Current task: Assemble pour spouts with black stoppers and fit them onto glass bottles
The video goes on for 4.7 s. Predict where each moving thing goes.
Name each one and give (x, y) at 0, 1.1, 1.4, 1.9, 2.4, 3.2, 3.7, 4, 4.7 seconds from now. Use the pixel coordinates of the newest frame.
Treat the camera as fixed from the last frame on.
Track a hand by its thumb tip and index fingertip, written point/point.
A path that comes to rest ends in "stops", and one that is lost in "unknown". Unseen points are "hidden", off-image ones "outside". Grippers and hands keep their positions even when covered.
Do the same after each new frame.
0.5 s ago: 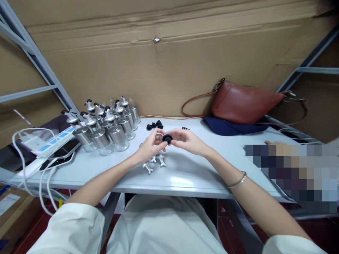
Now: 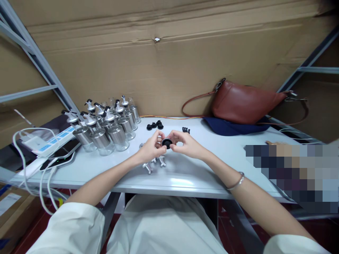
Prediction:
silver pour spout with black stopper: (167, 143) (167, 145) (166, 139) (167, 140) (168, 142) (168, 136) (167, 134) (166, 136) (166, 137)
left hand: (166, 149)/(163, 140) (165, 151)/(164, 142) (166, 142)/(164, 136) (169, 145)/(167, 136) (167, 148)/(169, 140) (168, 142)/(169, 133) (168, 142)/(169, 132) (168, 143)/(167, 135) (166, 143)/(169, 138)
right hand: (170, 147)/(169, 144) (171, 149)/(172, 145) (168, 142)/(169, 139) (169, 144)/(169, 137) (171, 147)/(170, 141) (168, 145)/(174, 137) (169, 141)/(175, 137) (170, 138)/(171, 136) (192, 134)/(188, 135)

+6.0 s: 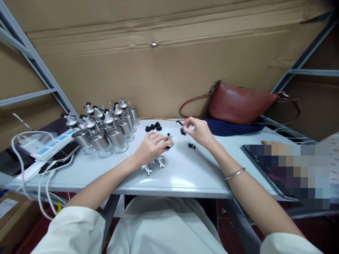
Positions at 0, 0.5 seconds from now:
small black spout flip cap: (180, 123) (170, 132)
right hand: (185, 128)/(184, 128) (176, 133)/(177, 136)

